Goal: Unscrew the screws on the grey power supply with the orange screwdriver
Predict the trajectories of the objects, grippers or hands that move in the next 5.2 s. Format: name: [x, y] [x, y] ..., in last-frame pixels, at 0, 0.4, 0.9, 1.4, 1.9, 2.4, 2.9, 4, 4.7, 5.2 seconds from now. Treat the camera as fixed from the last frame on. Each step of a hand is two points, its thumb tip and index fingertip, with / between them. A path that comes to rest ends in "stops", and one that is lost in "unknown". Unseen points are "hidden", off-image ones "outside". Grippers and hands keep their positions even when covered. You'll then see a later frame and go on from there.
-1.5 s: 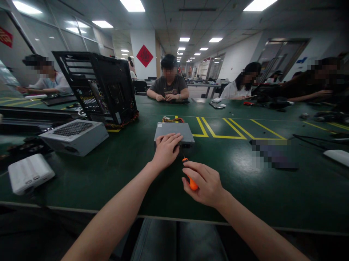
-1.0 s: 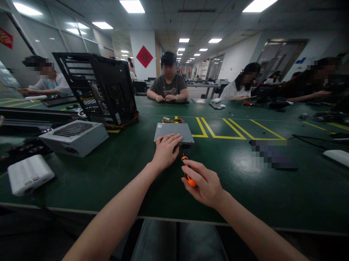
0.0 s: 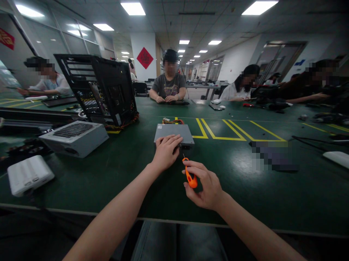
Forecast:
right hand: [186, 183]/[185, 171] [183, 182]/[189, 173] [183, 182]/[187, 174] [185, 178]/[182, 172] [186, 185]/[181, 174] [184, 185]/[180, 175] [184, 186]/[181, 173] [180, 192]/[180, 178] stops

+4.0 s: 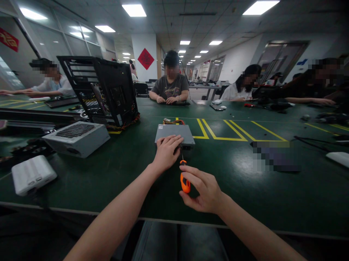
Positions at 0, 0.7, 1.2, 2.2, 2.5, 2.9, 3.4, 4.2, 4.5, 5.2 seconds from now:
orange and black screwdriver: [184, 173] [185, 170] [185, 171] [192, 168] [195, 173] [193, 175] [187, 177] [187, 176] [187, 177] [182, 176]
right hand: [181, 193]/[181, 178] [183, 191]/[179, 178] [182, 191]/[179, 176] [190, 178]/[188, 173] [194, 178]/[195, 173] [193, 180]/[194, 170] [185, 175]/[185, 176] [187, 173]/[183, 174] [189, 173]/[183, 172] [183, 173]/[179, 172]

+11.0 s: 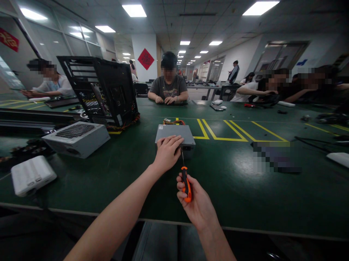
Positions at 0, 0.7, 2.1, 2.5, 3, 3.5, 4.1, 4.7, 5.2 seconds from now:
right hand: [186, 176]/[182, 174] [186, 175]/[180, 172] [186, 176]/[183, 173] [186, 176]/[181, 172] [183, 184]/[184, 175] [185, 180]/[185, 173] [186, 176]/[180, 173] [186, 176]/[179, 172] [180, 186]/[181, 174]

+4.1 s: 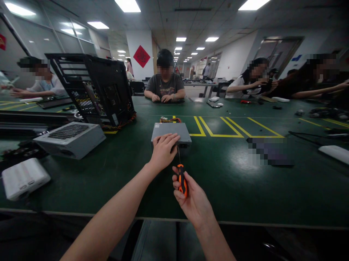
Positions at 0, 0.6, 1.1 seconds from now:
right hand: [183, 173]/[176, 170] [182, 174]/[175, 170] [176, 184]/[177, 171]

